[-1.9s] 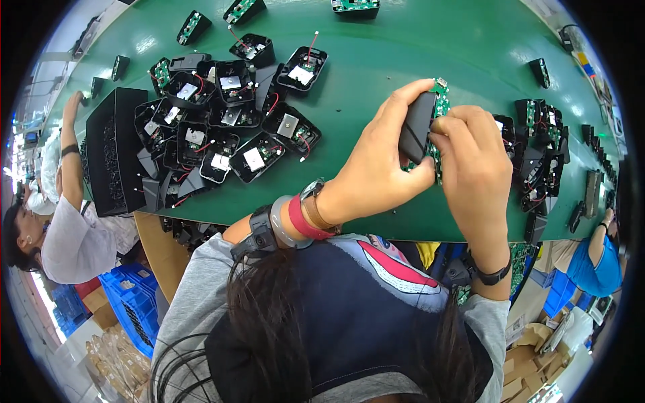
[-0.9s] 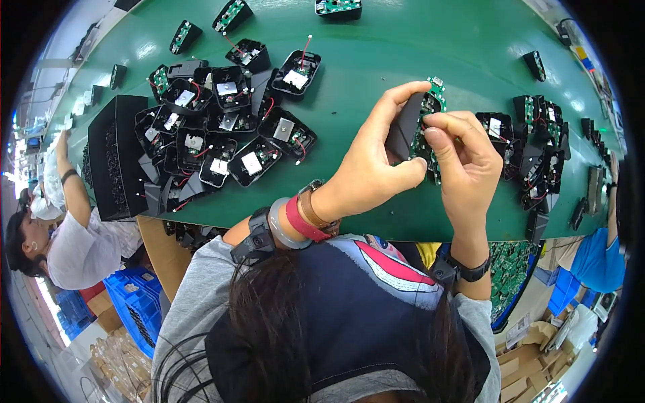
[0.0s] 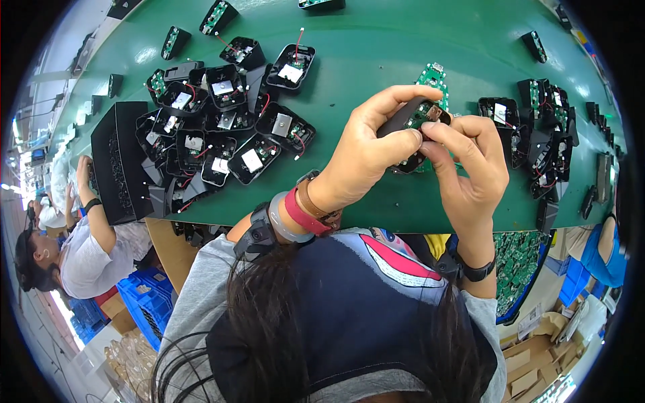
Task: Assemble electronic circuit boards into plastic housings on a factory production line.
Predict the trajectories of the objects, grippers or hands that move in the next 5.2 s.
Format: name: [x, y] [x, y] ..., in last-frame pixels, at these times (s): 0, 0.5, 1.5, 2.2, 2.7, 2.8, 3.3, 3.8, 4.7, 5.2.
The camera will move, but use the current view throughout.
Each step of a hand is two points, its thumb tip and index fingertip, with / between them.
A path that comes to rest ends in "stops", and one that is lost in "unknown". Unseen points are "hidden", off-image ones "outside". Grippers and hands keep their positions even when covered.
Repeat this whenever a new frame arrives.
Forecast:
black housing with green circuit board: [412, 133] [412, 139] [409, 124] [416, 4] outside stops
left hand: [415, 136]/[429, 92] [414, 138]/[434, 102] [402, 114]/[424, 88] [395, 104]/[387, 58] [396, 96]/[420, 78] [383, 109]/[407, 87] [368, 103]/[391, 88] [379, 110]/[396, 96] [367, 107]/[380, 96] [369, 104]/[384, 93]
right hand: [420, 144]/[431, 127] [422, 147]/[432, 137] [431, 140]/[419, 120] [438, 25]/outside unknown

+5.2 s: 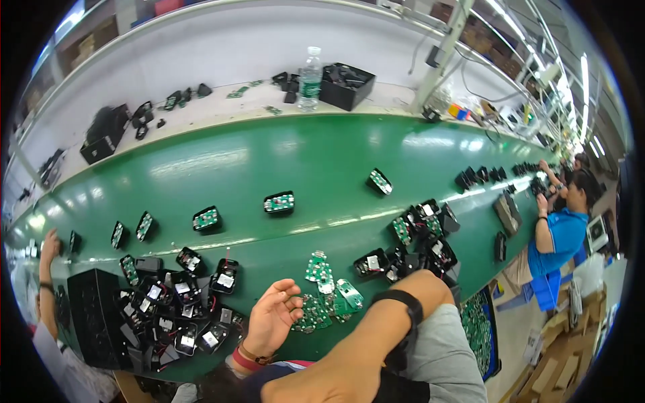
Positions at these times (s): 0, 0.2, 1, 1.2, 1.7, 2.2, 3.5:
black housing with green circuit board: [379, 182] [379, 182] [379, 182] [373, 184] [329, 199] [285, 319] [278, 306]
left hand: [281, 293]/[289, 283] [284, 296]/[292, 285] [300, 299]/[307, 289] [300, 300]/[307, 289] [303, 297]/[310, 286] [288, 287]/[316, 283] [313, 314]/[299, 265]
right hand: outside outside [378, 194]/[391, 166] [381, 194]/[384, 173] [340, 207]/[345, 186] [322, 310]/[306, 303] [318, 299]/[325, 271]

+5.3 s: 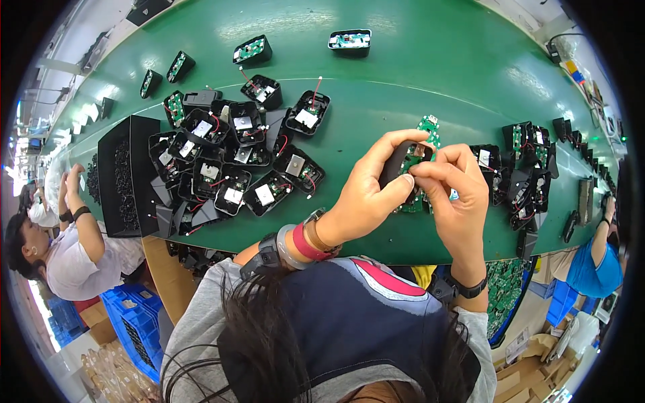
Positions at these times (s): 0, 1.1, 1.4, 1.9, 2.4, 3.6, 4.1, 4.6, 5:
black housing with green circuit board: [405, 168] [397, 167] [401, 148] [415, 56] stops
black housing with red wire: [485, 158] [485, 158] [485, 158] [485, 158] [485, 158] [406, 140] [396, 147] [409, 166] [404, 175]
green circuit board: [428, 128] [428, 128] [428, 128] [428, 128] [428, 128] [434, 128] [455, 164] [431, 169] [433, 167]
left hand: [406, 182]/[419, 134] [397, 164]/[409, 132] [391, 143]/[379, 110] [420, 179]/[434, 164] [411, 181]/[423, 176] [393, 141]/[396, 125] [378, 130]/[390, 131] [403, 153]/[411, 128] [412, 159]/[417, 145]
right hand: [421, 177]/[418, 168] [426, 166]/[434, 139] [410, 140]/[399, 110] [443, 81]/[424, 49] [501, 220]/[509, 206] [423, 139]/[437, 116] [450, 165]/[451, 125] [431, 164]/[431, 130] [432, 165]/[443, 125]

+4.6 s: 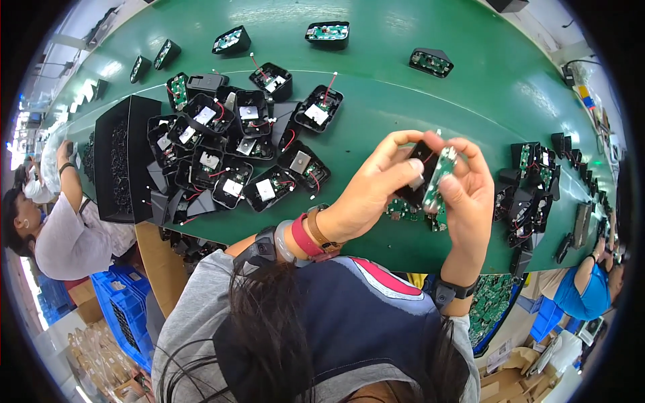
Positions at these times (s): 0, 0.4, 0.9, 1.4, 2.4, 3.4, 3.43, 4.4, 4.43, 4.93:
black housing with red wire: [417, 173] [410, 182] [403, 167] [404, 174] [402, 187] [402, 188] [402, 188] [405, 192] [405, 193] [409, 200]
green circuit board: [439, 179] [441, 177] [426, 184] [426, 173] [490, 211] [424, 189] [424, 189] [431, 192] [431, 192] [413, 193]
left hand: [414, 162]/[424, 136] [422, 168]/[428, 154] [417, 158]/[417, 141] [418, 167]/[423, 152] [426, 176]/[426, 172] [426, 186]/[426, 172] [426, 187]/[426, 173] [429, 190]/[429, 177] [429, 190]/[429, 177] [421, 175]/[429, 170]
right hand: [441, 176]/[444, 141] [443, 177]/[457, 138] [420, 189]/[439, 144] [421, 178]/[441, 137] [472, 215]/[515, 192] [419, 195]/[445, 160] [419, 195]/[445, 160] [431, 197]/[454, 161] [431, 197]/[453, 161] [426, 197]/[440, 165]

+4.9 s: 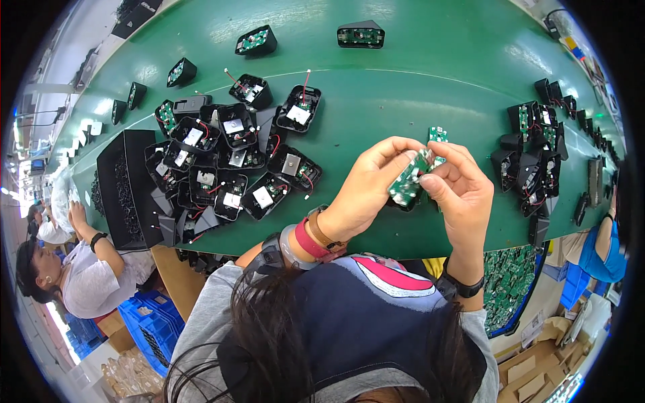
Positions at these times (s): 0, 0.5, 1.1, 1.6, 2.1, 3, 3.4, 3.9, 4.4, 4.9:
black housing with red wire: [407, 184] [415, 183] [410, 177] [404, 167] [398, 166] [403, 174] [402, 167] [410, 165] [407, 163] [410, 158]
green circuit board: [411, 176] [416, 163] [416, 170] [412, 164] [406, 163] [411, 172] [410, 166] [428, 172] [408, 161] [411, 156]
left hand: [412, 156]/[422, 150] [406, 151]/[422, 133] [428, 192]/[431, 141] [421, 191]/[427, 137] [417, 186]/[422, 134] [415, 191]/[428, 148] [431, 187]/[422, 122] [441, 208]/[419, 140] [409, 175]/[414, 139] [405, 172]/[415, 129]
right hand: [421, 179]/[431, 143] [432, 166]/[433, 139] [438, 159]/[440, 149] [426, 178]/[438, 162] [422, 177]/[434, 159] [424, 178]/[437, 144] [425, 183]/[423, 142] [439, 163]/[439, 156] [413, 152]/[418, 135] [418, 173]/[421, 134]

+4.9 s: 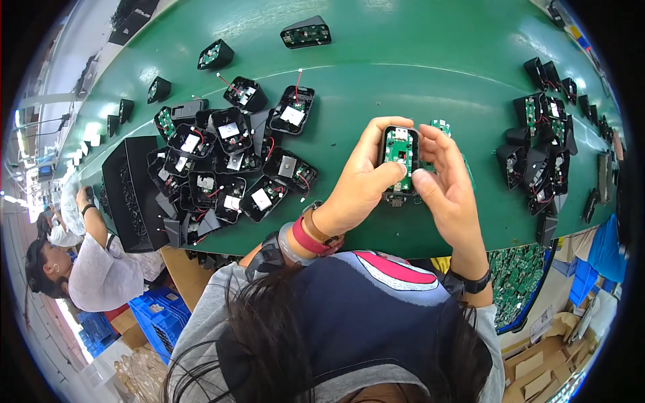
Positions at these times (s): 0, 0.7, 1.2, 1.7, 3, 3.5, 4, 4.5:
black housing with green circuit board: [305, 33] [305, 33] [279, 32] [260, 26] stops
black housing with red wire: [399, 161] [375, 33] [346, 11] stops
green circuit board: [399, 159] [373, 33] [346, 9] stops
black housing with red wire: [292, 110] [292, 110] [292, 110] [294, 117] [374, 126] [358, 135] [374, 142] [367, 134]
green circuit board: hidden hidden hidden hidden [479, 168] [483, 189] [471, 167] hidden
green circuit board: [440, 130] [440, 130] [440, 130] [440, 130] [440, 130] [440, 130] [440, 130] [426, 119]
left hand: [402, 171]/[412, 125] [397, 150]/[370, 97] [413, 160]/[411, 131] [432, 195]/[434, 194] [380, 131]/[374, 100] [355, 125]/[349, 102] [371, 123]/[367, 88] [373, 121]/[389, 109]
right hand: [415, 172]/[419, 130] [403, 37]/[371, 21] [314, 29]/[295, 20] [333, 114]/[296, 97] [464, 188]/[464, 177] [498, 191]/[499, 183] [480, 173]/[486, 151] [431, 127]/[440, 101]

